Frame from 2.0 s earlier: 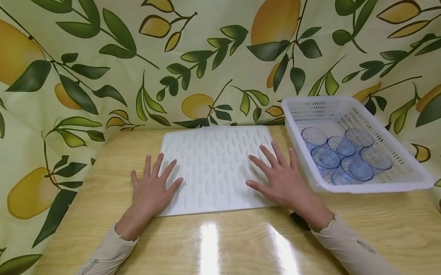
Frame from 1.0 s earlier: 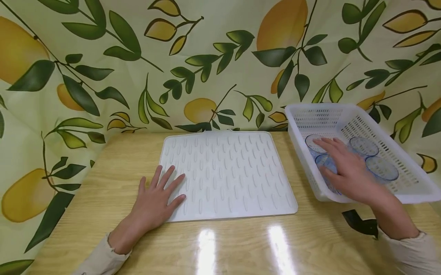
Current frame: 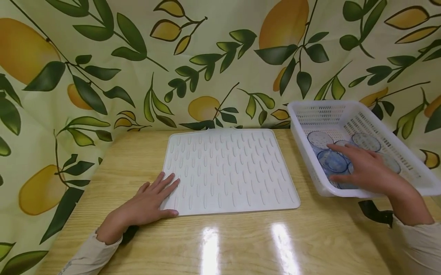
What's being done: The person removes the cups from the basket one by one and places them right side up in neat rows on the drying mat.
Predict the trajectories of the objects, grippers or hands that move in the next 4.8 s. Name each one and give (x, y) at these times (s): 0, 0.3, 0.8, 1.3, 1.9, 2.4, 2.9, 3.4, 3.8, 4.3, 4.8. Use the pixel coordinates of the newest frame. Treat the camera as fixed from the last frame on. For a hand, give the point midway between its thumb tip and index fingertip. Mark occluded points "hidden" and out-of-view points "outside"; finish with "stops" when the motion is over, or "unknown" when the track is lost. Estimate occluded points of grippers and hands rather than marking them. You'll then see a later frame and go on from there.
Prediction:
clear blue cup: (331, 164) (331, 164) (332, 167) (339, 160) (340, 152) (342, 152) (339, 149) (335, 151) (325, 152) (281, 159) (240, 157)
right hand: (332, 163) (334, 165) (334, 167) (339, 160) (341, 150) (343, 146) (341, 145) (337, 146) (326, 148) (278, 157) (238, 155)

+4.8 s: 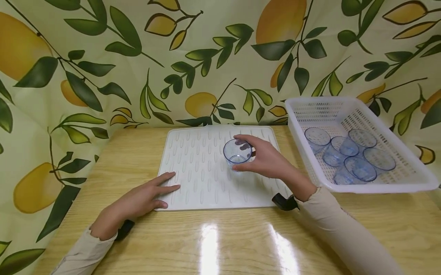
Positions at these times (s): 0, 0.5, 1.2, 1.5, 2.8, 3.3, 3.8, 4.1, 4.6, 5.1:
clear blue cup: (237, 154) (209, 146) (194, 140) (190, 139) stops
right hand: (235, 152) (207, 143) (192, 135) (188, 135) (202, 134) (223, 143) (261, 125) (302, 98) (311, 102) (311, 128)

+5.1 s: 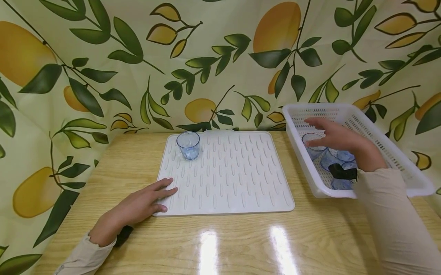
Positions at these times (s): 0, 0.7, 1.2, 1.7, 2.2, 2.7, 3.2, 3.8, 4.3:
clear blue cup: (313, 146) (313, 145) (312, 136) (314, 132) (315, 130) (315, 128) (305, 128) (298, 134) (287, 139)
right hand: (308, 133) (310, 146) (310, 135) (311, 129) (314, 127) (314, 124) (306, 124) (297, 129) (286, 135)

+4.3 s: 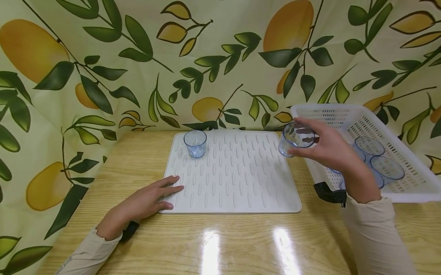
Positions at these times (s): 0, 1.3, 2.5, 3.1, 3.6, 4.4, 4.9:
clear blue cup: (296, 139) (255, 147) (227, 144) stops
right hand: (295, 135) (252, 144) (225, 140) (225, 140) (225, 140) (238, 139) (255, 147)

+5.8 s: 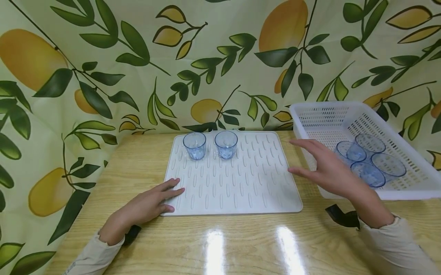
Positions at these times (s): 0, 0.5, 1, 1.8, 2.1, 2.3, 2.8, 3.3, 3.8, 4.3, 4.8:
clear blue cup: (365, 176) (365, 176) (365, 176) (364, 178) (361, 178) (354, 176) (342, 175) (340, 174) (340, 173) (339, 166) (343, 160)
right hand: (292, 156) (325, 153) (358, 168) (366, 173) (366, 175) (355, 174) (338, 173) (333, 174) (334, 172) (336, 163) (339, 159)

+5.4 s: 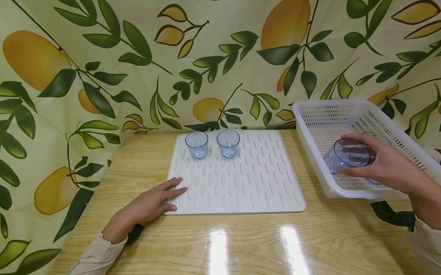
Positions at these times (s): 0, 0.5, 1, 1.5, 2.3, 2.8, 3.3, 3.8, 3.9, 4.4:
clear blue cup: (347, 156) (346, 157) (349, 155) (351, 153) (342, 154) (337, 156) (334, 157) (331, 159) (329, 159) (310, 163)
right hand: (345, 155) (343, 155) (346, 154) (349, 151) (341, 152) (336, 153) (333, 154) (329, 157) (327, 157) (308, 162)

